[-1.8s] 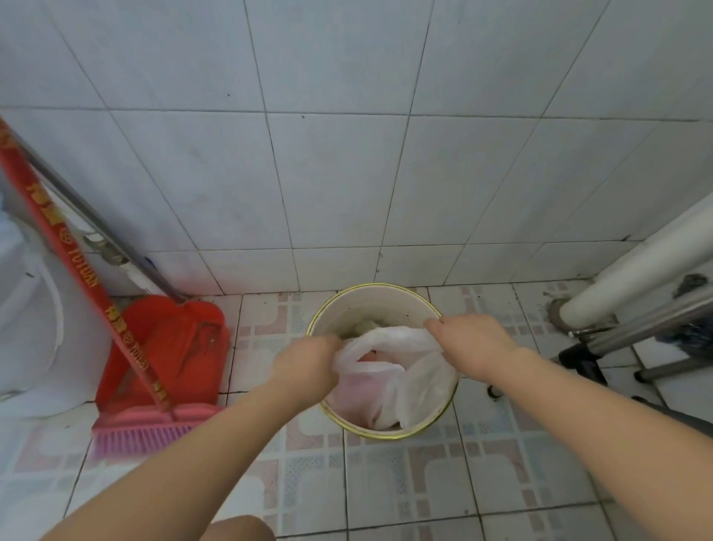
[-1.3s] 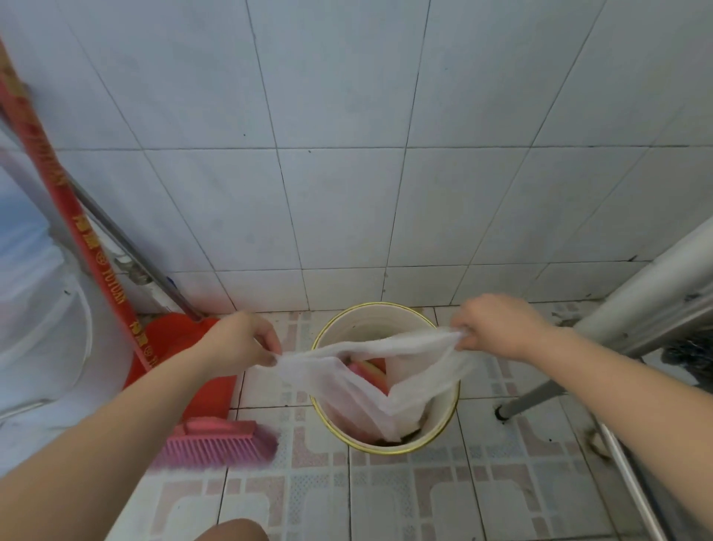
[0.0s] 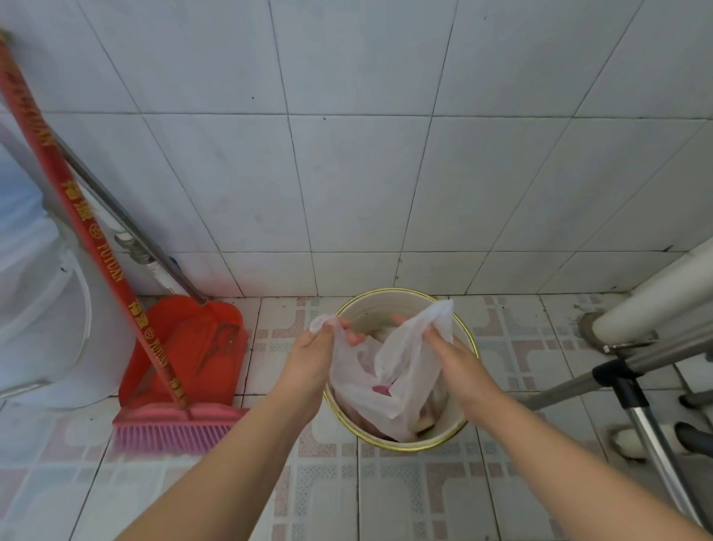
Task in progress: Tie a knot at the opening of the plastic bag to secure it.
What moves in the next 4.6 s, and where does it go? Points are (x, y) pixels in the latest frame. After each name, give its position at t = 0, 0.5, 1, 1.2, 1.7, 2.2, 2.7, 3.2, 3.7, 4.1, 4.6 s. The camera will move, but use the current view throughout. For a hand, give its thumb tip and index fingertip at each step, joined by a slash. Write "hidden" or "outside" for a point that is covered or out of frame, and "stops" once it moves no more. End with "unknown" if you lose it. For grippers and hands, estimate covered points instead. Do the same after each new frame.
white plastic trash bag with pink contents: (388, 377) (418, 371) (415, 367) (402, 370) (404, 375) (385, 384) (392, 388) (386, 391) (386, 393) stops
left hand: (340, 322)/(355, 327) (398, 285)/(400, 294) (434, 262)/(448, 250) (428, 256)/(439, 263) (432, 294)/(422, 263) (396, 319)/(387, 297) (390, 304)/(395, 294) (401, 331)/(394, 329) (388, 345)/(389, 342) (372, 348)/(369, 346) (379, 335)/(381, 337)
right hand: (422, 319)/(393, 321) (429, 290)/(422, 302) (411, 280)/(425, 271) (411, 308)/(427, 264) (418, 305)/(395, 263) (393, 313)/(379, 302) (406, 312)/(419, 291) (400, 318)/(390, 318) (395, 362)/(392, 365) (376, 353)/(379, 341) (398, 334)/(403, 342)

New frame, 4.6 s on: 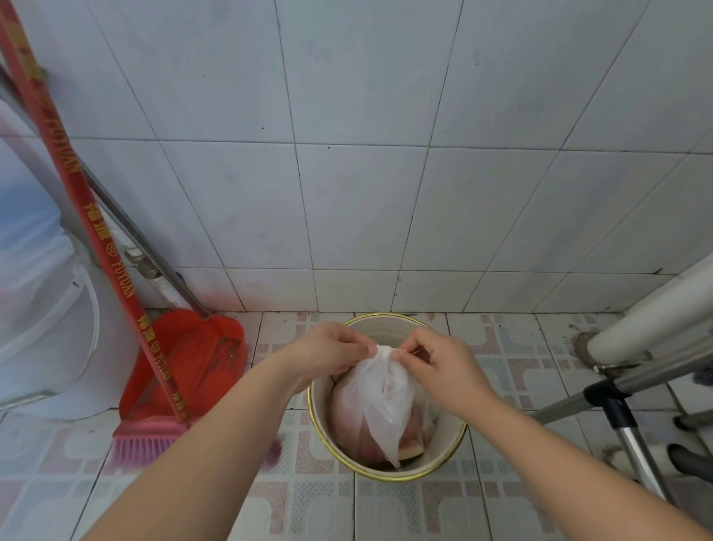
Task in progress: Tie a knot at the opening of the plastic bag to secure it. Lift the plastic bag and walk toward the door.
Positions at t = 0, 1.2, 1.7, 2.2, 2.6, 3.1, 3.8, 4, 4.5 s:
white plastic trash bag with pink contents: (379, 411) (381, 405) (381, 403) (383, 401) (391, 392) (395, 356) hidden hidden hidden
left hand: (377, 352)/(379, 355) (340, 346)/(343, 348) (362, 358)/(353, 374) (344, 362)/(330, 381) (380, 326)/(357, 346) (409, 257)/(390, 292) unknown
right hand: (395, 352)/(400, 360) (444, 353)/(431, 336) (424, 359)/(442, 385) (435, 361)/(454, 384) (409, 321)/(426, 356) (438, 247)/(453, 289) unknown

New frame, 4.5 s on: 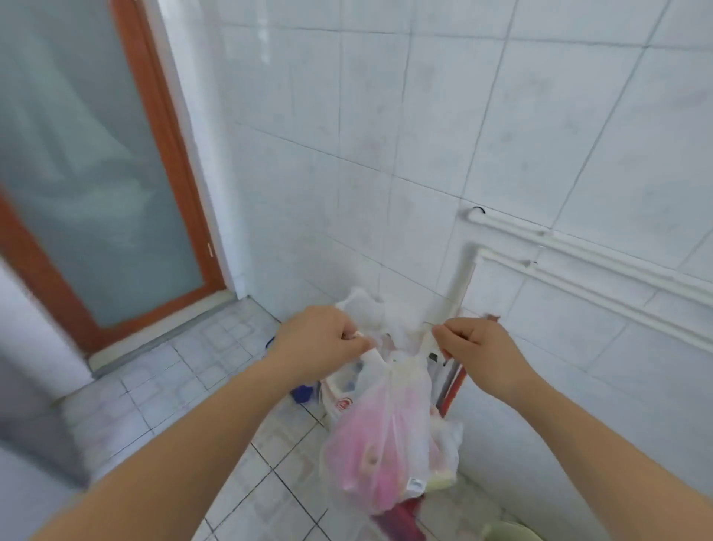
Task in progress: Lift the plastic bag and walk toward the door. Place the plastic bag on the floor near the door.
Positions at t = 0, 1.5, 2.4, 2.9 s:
white plastic trash bag with pink contents: (384, 435) (47, 267) (34, 310) (62, 351)
left hand: (372, 337)/(340, 350) outside (10, 313)/(16, 320) (40, 359)/(46, 365)
right hand: (436, 326)/(457, 358) (56, 234)/(67, 237) (57, 300)/(55, 298) (86, 337)/(84, 340)

